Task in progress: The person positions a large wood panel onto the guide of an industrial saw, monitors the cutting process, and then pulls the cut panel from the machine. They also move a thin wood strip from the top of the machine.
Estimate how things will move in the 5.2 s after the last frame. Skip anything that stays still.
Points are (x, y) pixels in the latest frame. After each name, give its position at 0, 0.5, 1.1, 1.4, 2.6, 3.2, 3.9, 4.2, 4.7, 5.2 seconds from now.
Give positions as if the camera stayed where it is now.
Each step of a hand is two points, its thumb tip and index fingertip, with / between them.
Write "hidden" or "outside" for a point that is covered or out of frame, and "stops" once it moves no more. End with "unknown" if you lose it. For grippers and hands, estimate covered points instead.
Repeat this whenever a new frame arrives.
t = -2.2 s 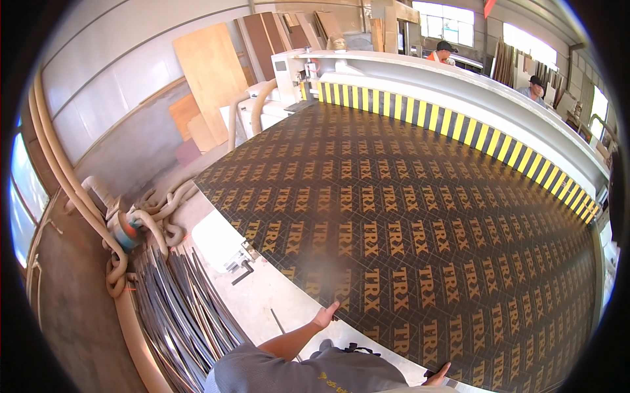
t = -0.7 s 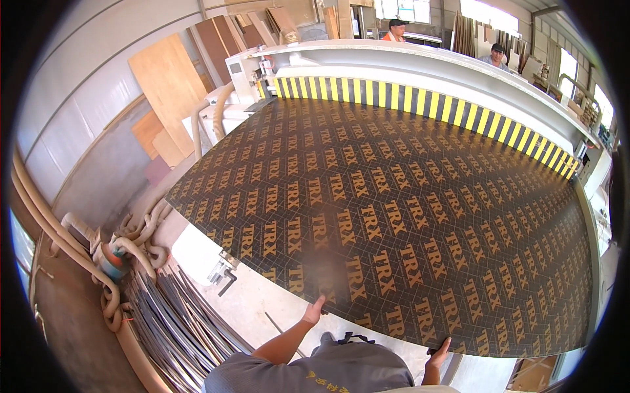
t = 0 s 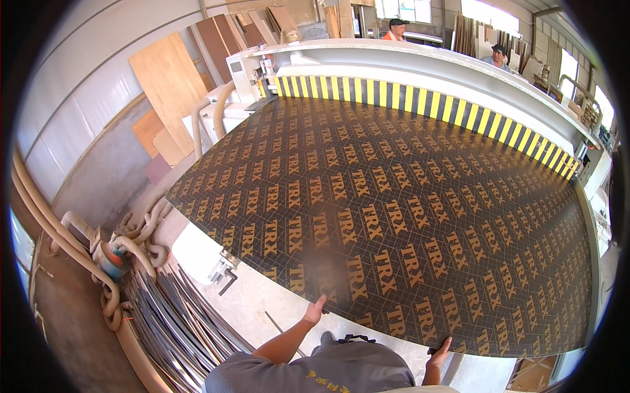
large dark TRX-printed wood panel: (379, 201) (383, 200) (394, 198) (400, 188) (436, 203) (465, 221) (474, 217) (470, 225) (479, 249) (498, 282)
left hand: (323, 293)/(330, 301) (322, 295)/(330, 302) (326, 311)/(330, 320) (302, 276)/(302, 264) (298, 273)/(294, 260) (296, 269)/(288, 252) unknown
right hand: (451, 336)/(442, 337) (451, 337)/(442, 338) (456, 339)/(448, 339) (464, 341)/(455, 340) (454, 344)/(444, 346) (465, 347)/(456, 345) (487, 351)/(474, 350) (488, 351)/(474, 351) (472, 361)/(474, 355) outside

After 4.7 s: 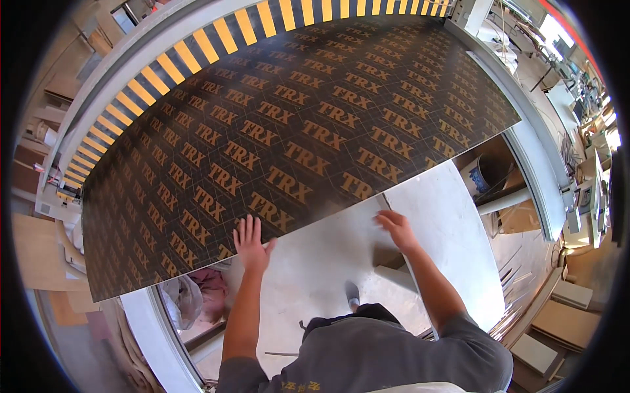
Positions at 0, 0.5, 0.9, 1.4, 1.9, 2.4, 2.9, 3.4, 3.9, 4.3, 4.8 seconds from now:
large dark TRX-printed wood panel: (261, 123) (298, 135) (278, 182) (206, 243) (176, 271) stops
long light gray sliding support table: (448, 231) (448, 231) (448, 231) (448, 231) (448, 231) (432, 280) (437, 300) (440, 305) (455, 304) (434, 281) (288, 236)
left hand: (275, 238)/(259, 217) (271, 216)/(257, 196) (275, 196)/(261, 177) (293, 186)/(274, 168) (409, 304)/(415, 289) (452, 352)/(463, 340) (467, 353)/(477, 341) (472, 345)/(479, 336) (459, 349)/(453, 349) (443, 352)/(427, 360) (463, 213)/(452, 207)
right hand: (388, 216)/(390, 207) (418, 302)/(439, 286) (411, 358)/(429, 345) (423, 364)/(438, 353) (429, 356)/(445, 347) outside outside (472, 375)/(469, 379) (538, 272)/(539, 264) (535, 241)/(536, 233) (522, 168)/(520, 160)

